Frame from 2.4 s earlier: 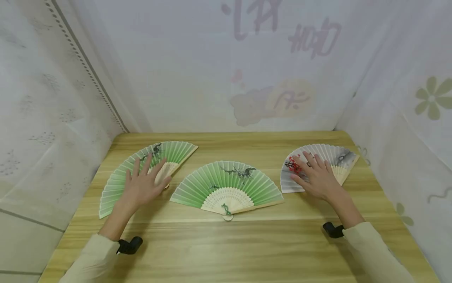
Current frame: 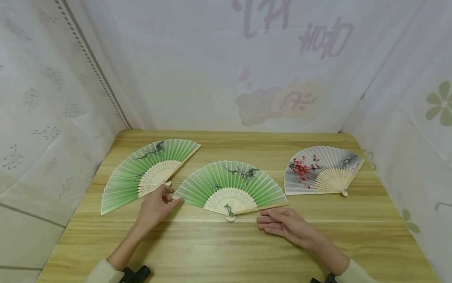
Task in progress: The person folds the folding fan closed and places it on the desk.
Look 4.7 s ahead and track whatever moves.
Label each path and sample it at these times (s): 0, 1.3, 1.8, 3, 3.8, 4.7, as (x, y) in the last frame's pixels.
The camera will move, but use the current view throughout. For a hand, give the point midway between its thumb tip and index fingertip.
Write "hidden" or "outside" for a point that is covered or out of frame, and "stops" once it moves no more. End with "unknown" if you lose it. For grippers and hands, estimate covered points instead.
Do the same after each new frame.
green folding fan with tassel: (230, 187) (231, 186) (234, 180) (240, 158) (243, 145) (246, 137)
left hand: (171, 197) (171, 201) (174, 195) (181, 173) (184, 157) (188, 147)
right hand: (259, 215) (246, 208) (251, 201) (258, 184) (262, 171) (263, 162)

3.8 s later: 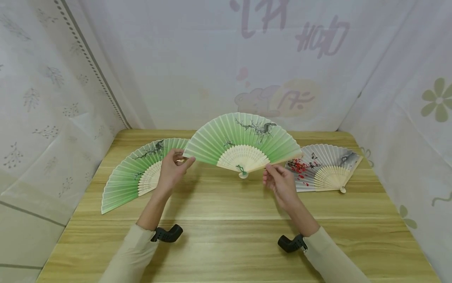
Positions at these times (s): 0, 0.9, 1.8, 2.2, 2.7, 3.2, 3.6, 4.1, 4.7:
left hand: (184, 156) (187, 146) (189, 143) (189, 141) (193, 140) (193, 140) (195, 137) (195, 136) (198, 133)
right hand: (261, 169) (262, 160) (260, 158) (259, 159) (259, 158) (257, 158) (254, 158) (251, 159) (250, 160)

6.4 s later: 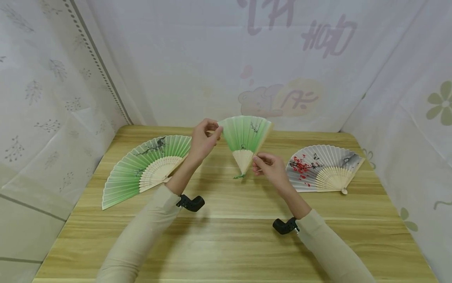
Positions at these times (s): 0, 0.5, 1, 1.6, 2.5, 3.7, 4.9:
green folding fan with tassel: (244, 145) (243, 146) (242, 147) (243, 147) (244, 148) (243, 150) (243, 154)
left hand: (215, 127) (219, 126) (223, 126) (226, 127) (226, 127) (225, 128) (226, 132)
right hand: (247, 159) (244, 160) (241, 161) (242, 161) (242, 161) (242, 165) (241, 167)

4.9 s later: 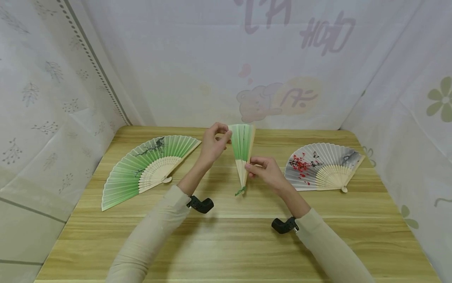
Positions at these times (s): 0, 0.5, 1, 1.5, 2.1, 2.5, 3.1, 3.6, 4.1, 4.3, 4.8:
left hand: (225, 132) (230, 135) (232, 143) (233, 143) (235, 149) (236, 152) (235, 152) (235, 152) (234, 153) (234, 155) (234, 161)

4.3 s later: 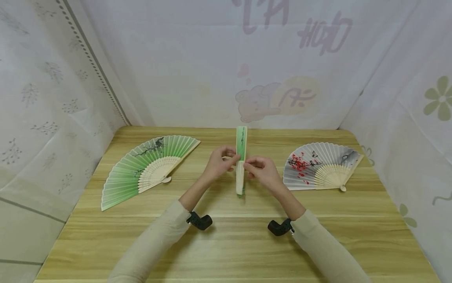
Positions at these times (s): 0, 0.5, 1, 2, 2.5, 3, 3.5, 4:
green folding fan with tassel: (241, 157) (242, 160) (242, 164) (239, 173) (238, 175) (237, 177) stops
left hand: (233, 155) (233, 161) (233, 165) (230, 175) (230, 178) (228, 179) (227, 181) (225, 179)
right hand: (239, 165) (241, 166) (239, 170) (236, 176) (235, 179) stops

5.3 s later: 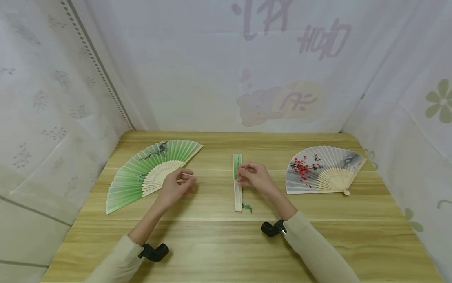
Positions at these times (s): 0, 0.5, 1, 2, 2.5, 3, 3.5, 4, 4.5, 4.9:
left hand: (187, 178) (173, 179) (155, 181) (118, 198) (103, 206) (100, 207) stops
right hand: (232, 170) (223, 166) (209, 164) (182, 169) (175, 168) (174, 167) stops

